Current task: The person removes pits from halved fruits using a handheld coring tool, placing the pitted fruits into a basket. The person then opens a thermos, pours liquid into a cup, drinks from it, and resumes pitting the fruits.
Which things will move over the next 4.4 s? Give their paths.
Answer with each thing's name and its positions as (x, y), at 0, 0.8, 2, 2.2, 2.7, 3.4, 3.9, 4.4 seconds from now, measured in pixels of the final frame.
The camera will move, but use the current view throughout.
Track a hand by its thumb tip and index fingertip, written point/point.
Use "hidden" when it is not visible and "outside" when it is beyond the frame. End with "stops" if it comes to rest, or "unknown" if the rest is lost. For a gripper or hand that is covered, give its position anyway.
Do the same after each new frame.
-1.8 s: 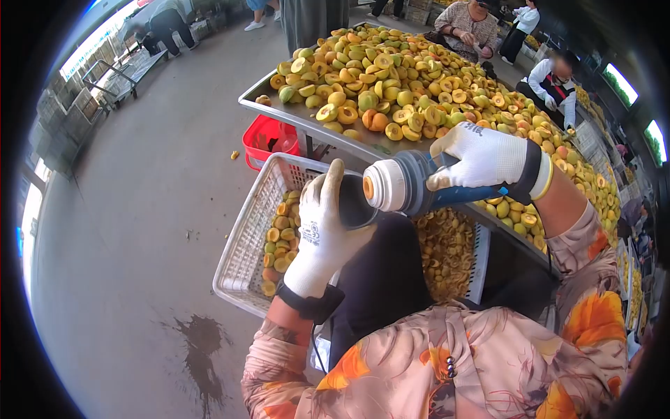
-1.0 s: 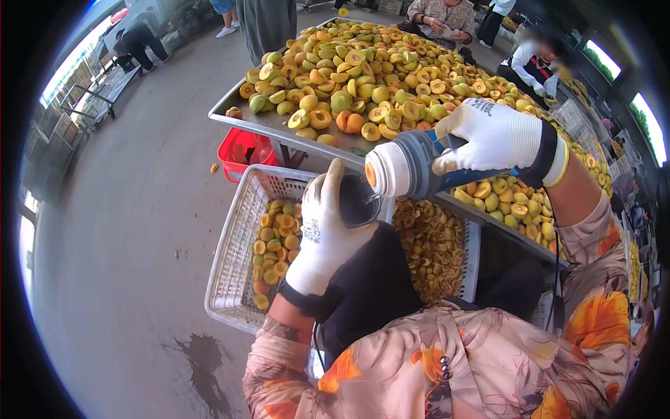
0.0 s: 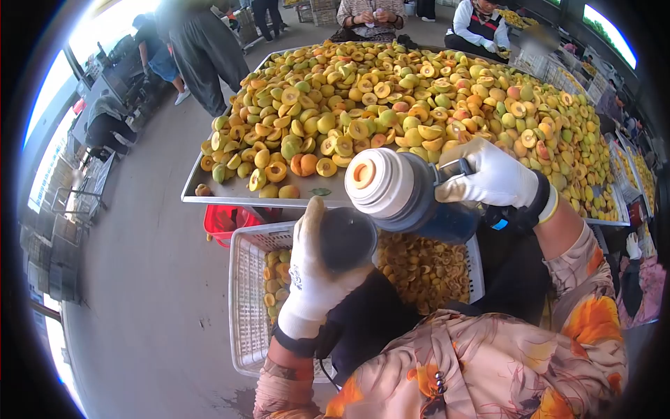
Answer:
blue thermos with white stopper: (412, 197) (482, 252) (503, 271) (505, 272) (506, 274) (505, 271) (503, 255) (502, 245)
right hand: (436, 196)/(439, 187) (501, 263)/(498, 263) (523, 280)/(516, 282) (524, 281)/(517, 283) (523, 284)/(519, 284) (523, 281)/(518, 281) (520, 265)/(516, 267) (519, 260)/(512, 256)

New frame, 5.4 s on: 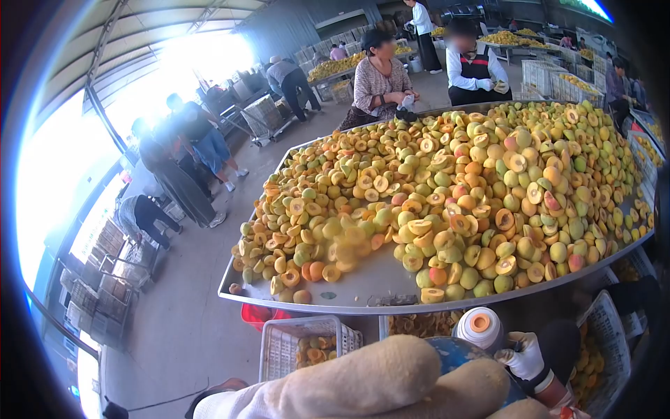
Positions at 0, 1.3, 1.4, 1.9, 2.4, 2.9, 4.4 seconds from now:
blue thermos with white stopper: (481, 334) (475, 345) (474, 345) (458, 327) (439, 311) (435, 303) (391, 274)
dark blue thermos cup: hidden (396, 319) (397, 315) (398, 316) (394, 317) (395, 316) (355, 317)
right hand: (493, 355)/(492, 346) (493, 357)/(488, 348) (492, 358)/(487, 348) (466, 341)/(483, 336) (443, 331)/(460, 316) (437, 323)/(458, 306) (397, 258)/(412, 253)

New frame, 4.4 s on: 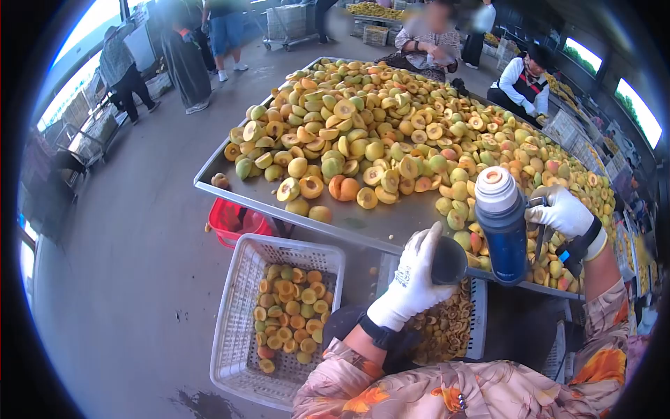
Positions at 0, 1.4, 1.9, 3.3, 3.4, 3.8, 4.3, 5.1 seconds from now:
blue thermos with white stopper: (502, 225) (234, 152) stops
dark blue thermos cup: (446, 261) (258, 264) (381, 258) (602, 323) (609, 325) hidden hidden (640, 312)
left hand: (448, 283)/(435, 223) (287, 291)/(232, 253) (386, 287)/(330, 221) (575, 363)/(574, 267) (577, 371)/(582, 267) (623, 347)/(625, 293) (610, 371)/(631, 318) (600, 372)/(627, 295)
right hand: (524, 212)/(526, 213) (253, 163)/(265, 139) (523, 88)/(515, 64) (555, 355)/(581, 302) (559, 350)/(582, 300) (540, 341)/(558, 304) (528, 340)/(544, 308) (518, 330)/(531, 297)

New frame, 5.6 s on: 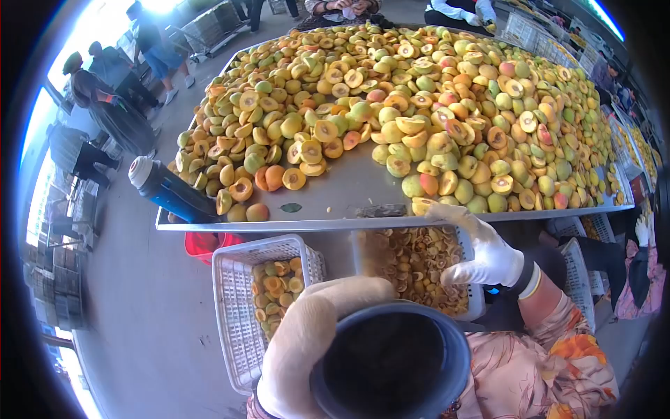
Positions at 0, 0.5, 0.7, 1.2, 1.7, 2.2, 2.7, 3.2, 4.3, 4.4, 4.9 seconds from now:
dark blue thermos cup: (390, 365) (204, 286) (194, 271) (197, 255) (207, 220) (220, 199) (225, 199) stops
metal coring tool: (380, 211) hidden hidden hidden hidden hidden hidden hidden (436, 244) (448, 259) (491, 307)
large yellow peach half: hidden hidden hidden hidden hidden hidden (259, 156) (341, 194) (398, 239) (416, 245) (475, 293)
left hand: (430, 395)/(286, 275) (221, 305)/(176, 272) (208, 282)/(169, 263) (207, 263)/(175, 250) (218, 228)/(186, 213) (232, 207)/(199, 189) (234, 209)/(207, 189) (277, 199)/(268, 186) (393, 231)/(393, 211) (402, 234)/(409, 214) (472, 292)/(464, 255)
right hand: (442, 285)/(435, 208) (263, 222)/(252, 192) (218, 213)/(208, 197) (242, 215)/(236, 209) (235, 189)/(228, 176) (263, 184)/(250, 187) (262, 163)/(256, 149) (339, 184)/(338, 173) (444, 261)/(442, 238) (451, 281)/(454, 260) (494, 332)/(510, 313)

